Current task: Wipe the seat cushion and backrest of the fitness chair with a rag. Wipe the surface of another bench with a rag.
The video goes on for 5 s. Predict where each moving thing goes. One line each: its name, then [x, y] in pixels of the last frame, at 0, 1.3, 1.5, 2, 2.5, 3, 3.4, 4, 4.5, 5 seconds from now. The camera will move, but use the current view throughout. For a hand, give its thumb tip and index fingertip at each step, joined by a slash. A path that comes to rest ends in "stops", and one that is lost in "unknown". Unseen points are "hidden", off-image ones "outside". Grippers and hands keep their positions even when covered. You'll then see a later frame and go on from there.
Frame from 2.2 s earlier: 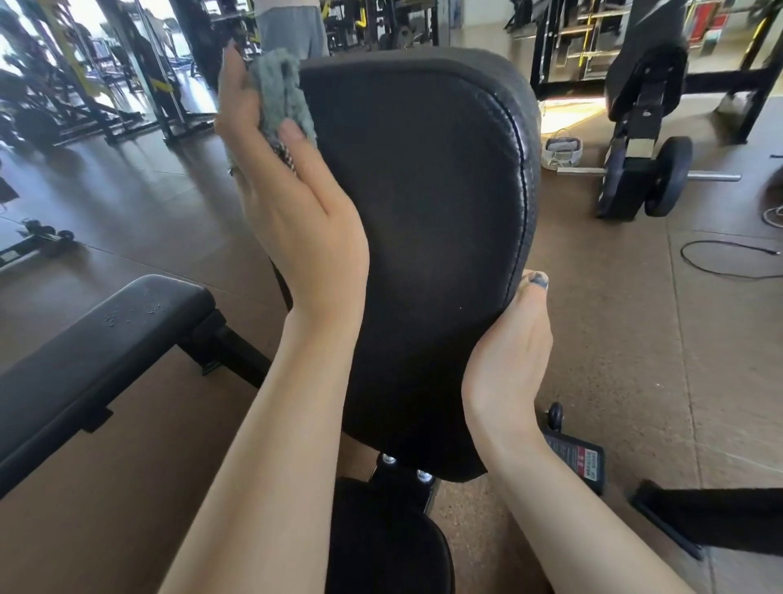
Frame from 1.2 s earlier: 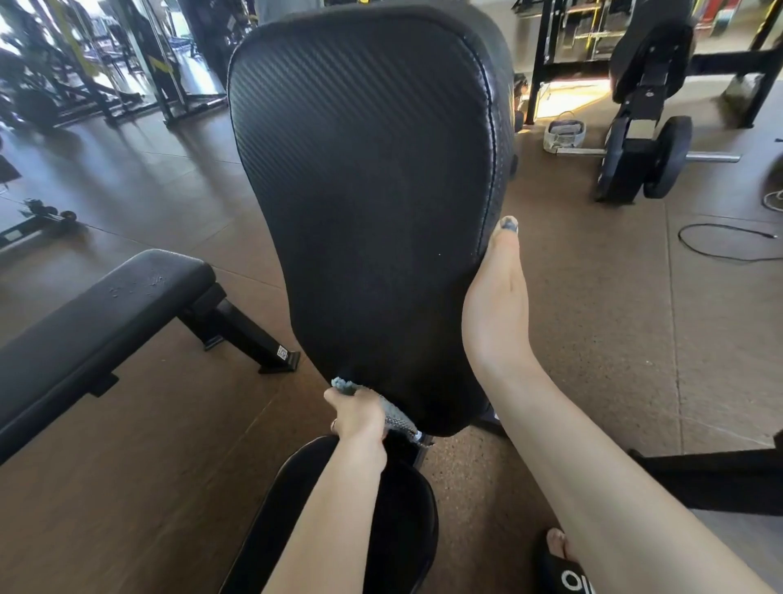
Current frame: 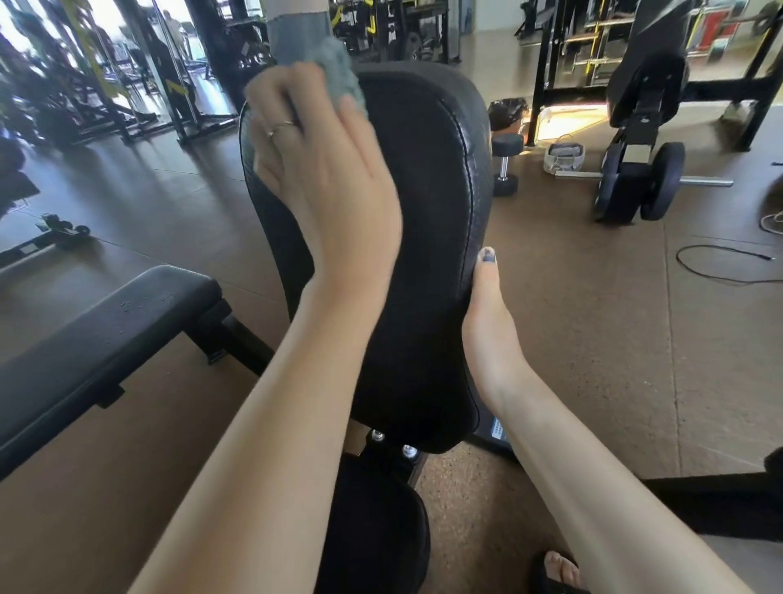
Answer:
gray-green rag: [334, 73] outside outside outside outside outside outside outside [155, 68] [135, 184]
left hand: [330, 102]/[328, 97] outside outside outside outside outside outside [235, 2]/[244, 9] [131, 79]/[138, 79] [115, 191]/[112, 196]
right hand: [486, 249]/[450, 254] outside outside outside outside outside outside outside [153, 61]/[119, 54] [126, 180]/[103, 189]

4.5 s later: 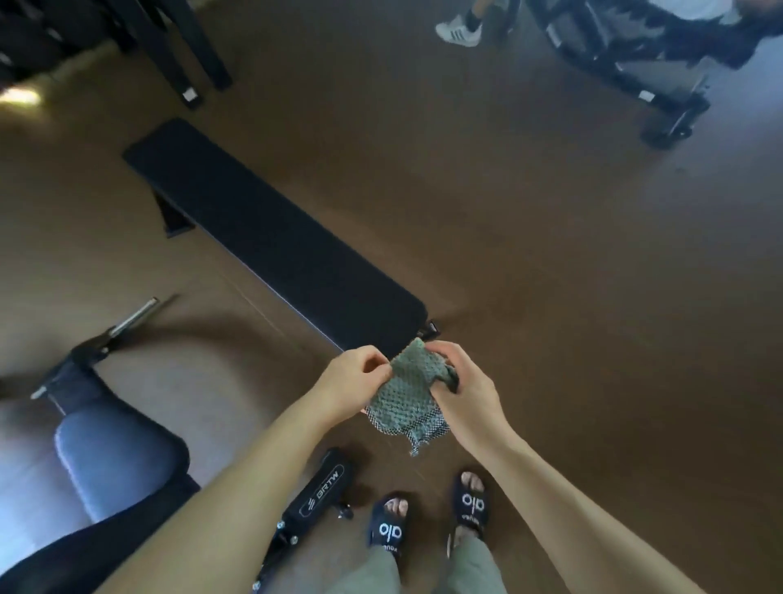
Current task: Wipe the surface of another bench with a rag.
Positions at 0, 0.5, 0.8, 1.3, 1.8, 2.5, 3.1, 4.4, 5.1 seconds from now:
gray-green rag: [409, 393] [396, 326] [376, 329] [371, 320] [374, 331] [406, 313] [385, 341] [390, 300] [374, 279]
left hand: [389, 365]/[391, 372] [363, 321]/[362, 317] [351, 328]/[326, 326] [337, 335]/[321, 328] [336, 339]/[322, 330] [337, 340]/[323, 330] [339, 342]/[323, 332] [323, 334]/[320, 331] [321, 334]/[319, 331]
right hand: [443, 384]/[424, 349] [412, 311]/[399, 295] [380, 325]/[373, 307] [369, 333]/[357, 318] [376, 344]/[362, 329] [398, 326]/[393, 307] [380, 359]/[372, 340] [386, 309]/[378, 292] [372, 288]/[368, 269]

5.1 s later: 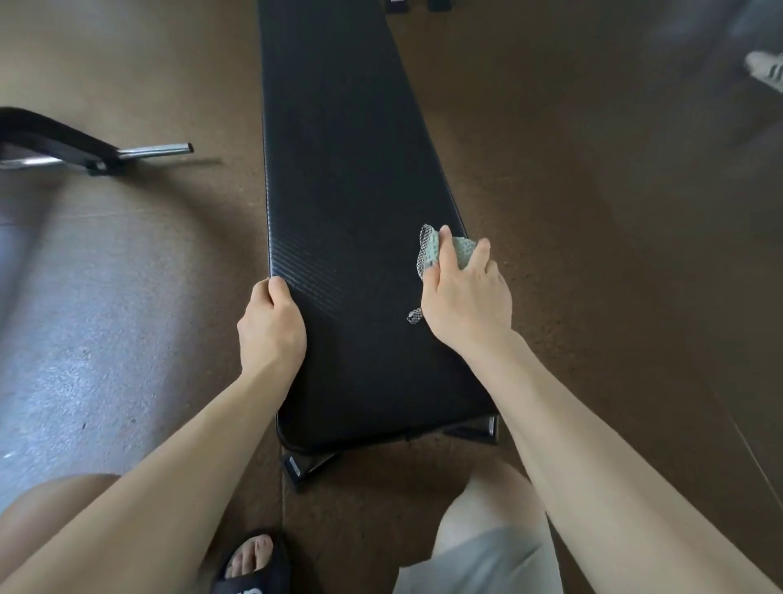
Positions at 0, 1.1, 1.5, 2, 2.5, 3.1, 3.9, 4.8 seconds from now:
gray-green rag: [450, 254] [328, 333] [316, 332] [313, 339] [317, 325] [339, 246] [384, 257] [353, 268]
left hand: [267, 278]/[281, 278] [285, 271]/[299, 283] [288, 220]/[292, 240] [273, 188]/[284, 213] [269, 189]/[284, 212] stops
right hand: [432, 266]/[452, 230] [287, 347]/[320, 306] [280, 365]/[281, 307] [269, 365]/[284, 305] [275, 343]/[307, 295] [320, 251]/[333, 218] [351, 261]/[381, 229] [327, 279]/[337, 243]

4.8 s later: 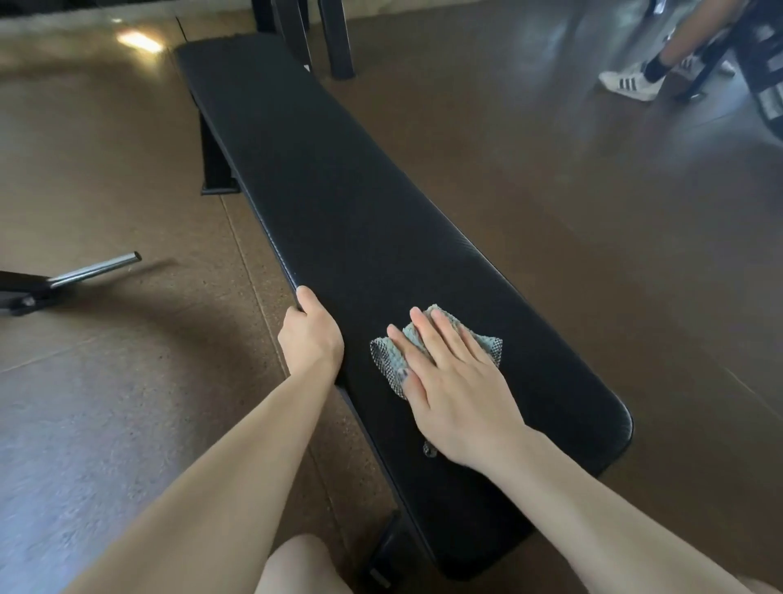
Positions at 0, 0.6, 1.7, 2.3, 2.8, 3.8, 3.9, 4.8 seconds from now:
gray-green rag: [428, 347] [419, 320] [372, 256] [367, 246] [331, 268] [372, 261] [422, 228] [373, 204]
left hand: [296, 289]/[312, 307] [299, 285]/[322, 311] [292, 199]/[270, 183] [287, 206]/[280, 197] [277, 199]/[266, 190] [312, 190]/[316, 196] [311, 188]/[316, 194] [227, 159]/[222, 167]
right hand: [411, 368]/[396, 325] [404, 340]/[380, 301] [345, 273]/[347, 238] [337, 257]/[352, 225] [296, 287]/[314, 240] [345, 269]/[359, 238] [396, 229]/[411, 209] [342, 208]/[362, 189]

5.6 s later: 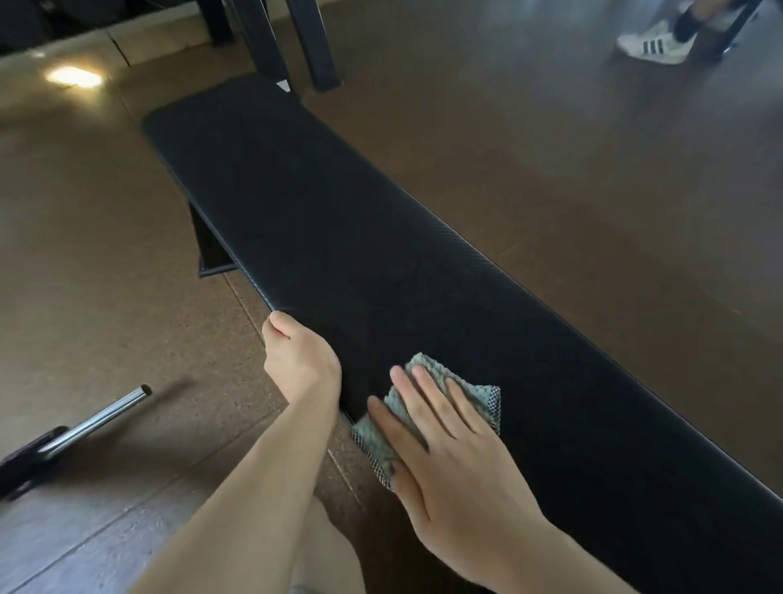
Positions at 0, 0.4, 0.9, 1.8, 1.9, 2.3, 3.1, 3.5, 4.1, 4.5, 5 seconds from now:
gray-green rag: [422, 414] [414, 326] [408, 319] [375, 273] [368, 291] [355, 285] [351, 285] [353, 343] [353, 324] [393, 268] [395, 287]
left hand: [268, 320]/[281, 313] [268, 317]/[284, 315] [269, 319]/[285, 316] [238, 257]/[257, 268] [239, 258]/[257, 268] [250, 262]/[263, 271] [242, 256]/[257, 274] [238, 256]/[255, 272] [234, 254]/[249, 268] [231, 254]/[241, 265] [232, 257]/[239, 268]
right hand: [393, 459]/[379, 394] [391, 362]/[381, 312] [377, 339]/[378, 297] [338, 284]/[358, 250] [331, 310]/[353, 270] [322, 300]/[339, 260] [322, 293]/[336, 256] [317, 365]/[334, 314] [312, 337]/[325, 293] [356, 283]/[364, 245] [371, 299]/[368, 262]

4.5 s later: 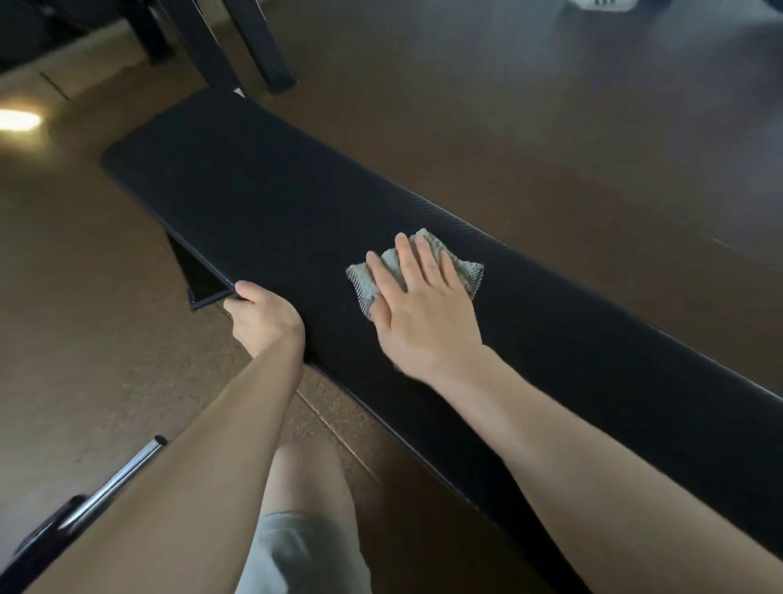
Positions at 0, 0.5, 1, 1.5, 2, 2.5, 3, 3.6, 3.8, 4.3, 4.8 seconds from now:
gray-green rag: [411, 272] [418, 292] [412, 267] [412, 245] [539, 295] [432, 208] [363, 254] [327, 258] [304, 204] [282, 250] [256, 263]
left hand: [233, 288]/[243, 296] [235, 291]/[241, 300] [278, 286]/[254, 261] [314, 234]/[314, 208] [309, 234]/[317, 214] [306, 234]/[316, 213] [303, 235]/[312, 211] [205, 228]/[181, 213] [199, 231]/[183, 213] [170, 222]/[148, 214] [149, 210]/[150, 211]
right hand: [376, 295]/[374, 253] [397, 310]/[384, 270] [376, 277]/[389, 244] [373, 242]/[403, 208] [497, 282]/[536, 254] [416, 210]/[430, 180] [335, 272]/[337, 230] [306, 290]/[290, 256] [288, 222]/[275, 198] [261, 273]/[248, 250] [240, 298]/[225, 262]

